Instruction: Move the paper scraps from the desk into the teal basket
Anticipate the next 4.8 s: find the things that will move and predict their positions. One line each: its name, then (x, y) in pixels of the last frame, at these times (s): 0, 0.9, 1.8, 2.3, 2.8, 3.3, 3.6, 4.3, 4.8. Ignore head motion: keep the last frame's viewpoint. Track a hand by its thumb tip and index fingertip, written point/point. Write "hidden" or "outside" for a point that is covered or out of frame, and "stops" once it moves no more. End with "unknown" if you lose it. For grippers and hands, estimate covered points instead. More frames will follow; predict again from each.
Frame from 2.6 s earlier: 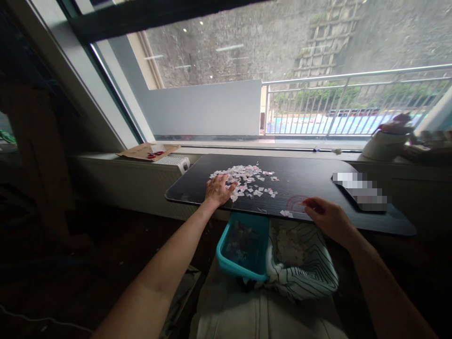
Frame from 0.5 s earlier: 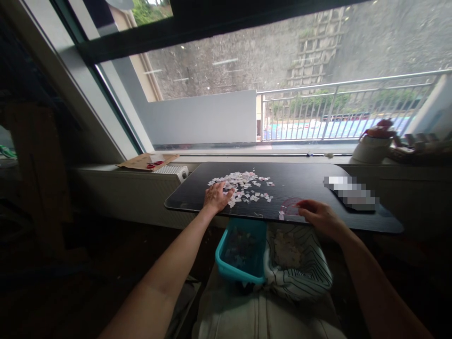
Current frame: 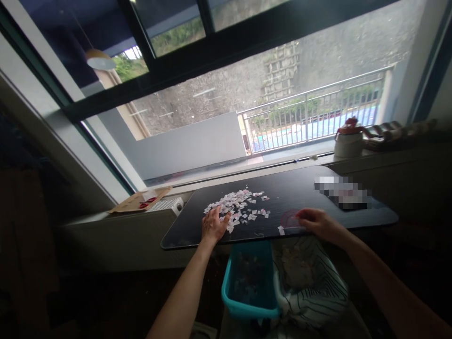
pink transparent protractor: (291, 219) (291, 219) (293, 223) (277, 210) (284, 215) (286, 218) stops
left hand: (228, 214)/(221, 207) (227, 213)/(220, 206) (227, 213)/(220, 206) (227, 213)/(220, 206) (227, 213)/(220, 206) (227, 213)/(220, 206) (227, 213)/(220, 207) (234, 205)/(231, 200) (244, 201)/(241, 197)
right hand: (297, 220)/(295, 221) (298, 220)/(291, 214) (300, 222)/(292, 217) (283, 211)/(278, 207) (291, 215)/(284, 211) (292, 216)/(286, 214) stops

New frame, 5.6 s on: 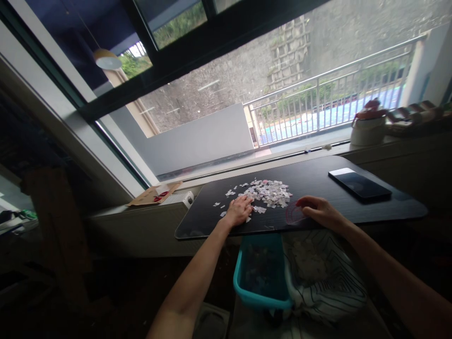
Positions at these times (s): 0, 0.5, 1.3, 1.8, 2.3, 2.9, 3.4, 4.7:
pink transparent protractor: (294, 213) (295, 212) (297, 204) (294, 208) (295, 211) (300, 214) (286, 204) (288, 216)
left hand: (252, 208)/(254, 200) (271, 208)/(274, 202) (268, 207)/(264, 201) (233, 208)/(230, 205) stops
right hand: (304, 210)/(296, 207) (304, 209)/(296, 207) (306, 203)/(300, 199) (302, 207)/(296, 203) (303, 208)/(297, 205) (306, 210)/(301, 208) (293, 205)/(289, 200) (295, 218)/(293, 211)

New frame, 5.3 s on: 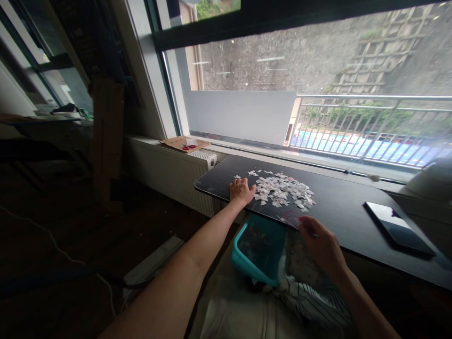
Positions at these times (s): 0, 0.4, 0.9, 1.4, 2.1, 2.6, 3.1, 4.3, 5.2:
pink transparent protractor: (292, 220) (284, 221) (288, 203) (288, 210) (318, 227) (318, 228) (318, 207) (304, 206) (294, 206)
right hand: (302, 226)/(300, 219) (294, 227)/(290, 221) (297, 209)/(294, 203) (299, 213)/(295, 208) (327, 231)/(321, 227) (332, 235)/(326, 233) (329, 212)/(323, 207) (310, 209)/(307, 207) (302, 208)/(299, 206)

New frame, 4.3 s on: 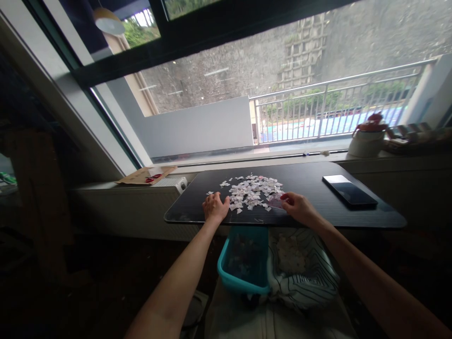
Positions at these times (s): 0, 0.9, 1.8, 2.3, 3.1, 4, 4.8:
pink transparent protractor: (276, 202) (268, 204) (264, 207) (268, 207) (252, 213) (254, 205) (253, 217)
right hand: (281, 203)/(279, 201) (274, 204)/(272, 203) (269, 208)/(268, 206) (274, 209)/(272, 207) (260, 216)/(256, 214) (262, 208)/(259, 205) (263, 218)/(259, 216)

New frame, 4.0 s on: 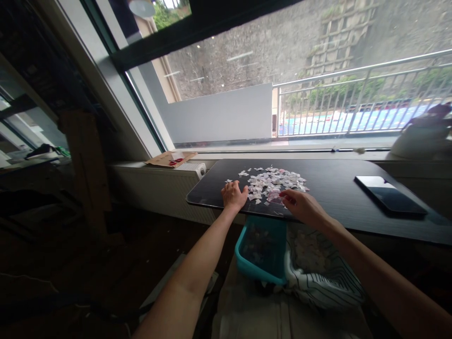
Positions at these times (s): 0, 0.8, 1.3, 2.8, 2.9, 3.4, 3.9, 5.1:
pink transparent protractor: (274, 197) (273, 208) (290, 199) (322, 189) (328, 189) (327, 193) stops
left hand: (246, 186)/(240, 183) (246, 186)/(240, 183) (245, 186)/(240, 183) (244, 185)/(242, 182) (252, 184)/(251, 182) (298, 202)/(300, 201) (303, 199)/(301, 195) (294, 182)/(292, 183)
right hand: (284, 201)/(280, 198) (284, 210)/(279, 208) (298, 200)/(295, 197) (329, 194)/(326, 189) (337, 194)/(334, 189) (335, 195)/(332, 191) stops

